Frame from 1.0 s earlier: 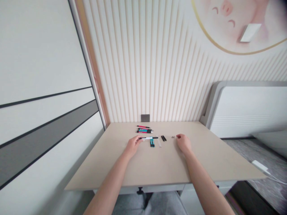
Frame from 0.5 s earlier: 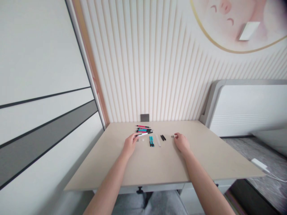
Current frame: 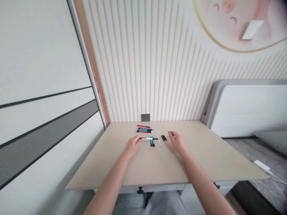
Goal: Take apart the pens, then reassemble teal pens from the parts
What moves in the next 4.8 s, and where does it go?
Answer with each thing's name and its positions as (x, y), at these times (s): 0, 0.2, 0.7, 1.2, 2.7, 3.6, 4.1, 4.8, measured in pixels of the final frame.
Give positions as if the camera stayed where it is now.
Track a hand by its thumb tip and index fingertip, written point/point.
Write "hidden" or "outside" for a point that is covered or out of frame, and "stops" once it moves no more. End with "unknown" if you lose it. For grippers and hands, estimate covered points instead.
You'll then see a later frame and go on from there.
black pen grip section: (156, 139) (156, 140) (157, 141) (158, 140) (158, 143) (159, 144) (160, 151) (159, 150)
right hand: (170, 134)/(168, 133) (160, 139)/(157, 143) (160, 140)/(160, 145) (157, 142)/(155, 138) (156, 143)/(154, 143) (157, 143)/(155, 146) (157, 152)/(156, 154) (154, 149)/(154, 152)

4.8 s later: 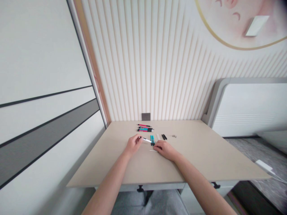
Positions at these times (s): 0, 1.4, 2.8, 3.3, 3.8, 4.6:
white pen barrel with black clip: (145, 139) (136, 132) (137, 132) (142, 136) (148, 134) (154, 138)
left hand: (143, 138)/(143, 140) (135, 134)/(135, 132) (135, 135)/(137, 132) (143, 138)/(144, 134) (147, 141)/(149, 134) (152, 152)/(156, 146)
right hand: (155, 148)/(154, 151) (150, 139)/(148, 138) (147, 139)/(146, 140) (144, 134)/(144, 131) (152, 135)/(150, 133) (156, 139)/(154, 136)

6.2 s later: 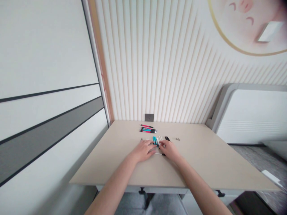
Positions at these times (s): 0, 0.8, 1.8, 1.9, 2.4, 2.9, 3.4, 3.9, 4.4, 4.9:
black pen grip section: (164, 155) (164, 155) (164, 155) (164, 155) (164, 155) (164, 155) (164, 155) (164, 155) (164, 155) (164, 149)
right hand: (160, 145)/(159, 143) (159, 144)/(158, 144) (160, 145)/(157, 145) (159, 144)/(157, 145) (165, 142)/(162, 141) (165, 144)/(163, 143) (164, 144)/(161, 142) (163, 145)/(158, 143) (163, 147)/(162, 147) (162, 151)/(160, 151)

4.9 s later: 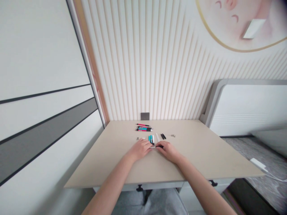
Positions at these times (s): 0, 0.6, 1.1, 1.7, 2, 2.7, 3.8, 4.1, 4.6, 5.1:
black pen grip section: (160, 146) (162, 143) (164, 141) (161, 149) stops
thin white ink refill: (153, 147) (156, 143) (156, 141) (153, 140) (155, 142) (156, 144) (160, 141) (159, 140) stops
left hand: (152, 150)/(152, 149) (147, 147)/(157, 143) (145, 145)/(155, 141) (145, 144)/(153, 139) (147, 146)/(153, 144) (148, 145)/(153, 143) (138, 140)/(139, 136) (134, 139)/(136, 136) (136, 138)/(138, 135) (153, 148)/(154, 147)
right hand: (157, 149)/(156, 149) (159, 144)/(158, 143) (161, 142)/(160, 141) (158, 150)/(157, 151) (159, 145)/(158, 142) (159, 145)/(158, 146) (164, 143)/(163, 148) (162, 144)/(162, 148) (161, 143)/(160, 144) (157, 147)/(155, 141)

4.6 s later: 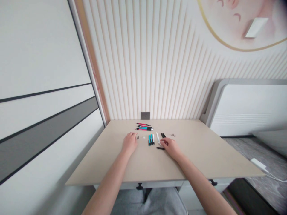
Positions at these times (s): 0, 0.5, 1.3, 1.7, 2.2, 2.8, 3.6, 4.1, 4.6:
black pen grip section: (161, 148) (161, 148) (161, 148) (160, 148) (169, 137) (170, 135) (166, 137) (166, 136) hidden
left hand: (136, 137)/(138, 135) (153, 148)/(155, 146) (146, 139)/(146, 141) (134, 137)/(133, 139) (135, 139)/(134, 140) (135, 139)/(136, 140) (138, 140)/(138, 140) stops
right hand: (161, 142)/(160, 143) (157, 146)/(155, 140) (158, 145)/(156, 142) (160, 149)/(159, 149) (168, 137)/(167, 138) (170, 137)/(169, 134) (170, 138)/(168, 136) (169, 138)/(166, 136) (158, 132)/(155, 132)

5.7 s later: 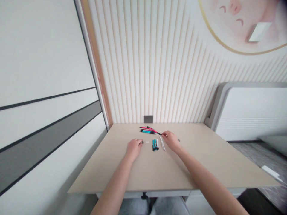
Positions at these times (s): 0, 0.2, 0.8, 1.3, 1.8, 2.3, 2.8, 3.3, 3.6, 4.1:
red pen with black grip: (155, 131) (159, 134) (160, 135) stops
right hand: (163, 135)/(162, 136) (167, 141)/(166, 141) stops

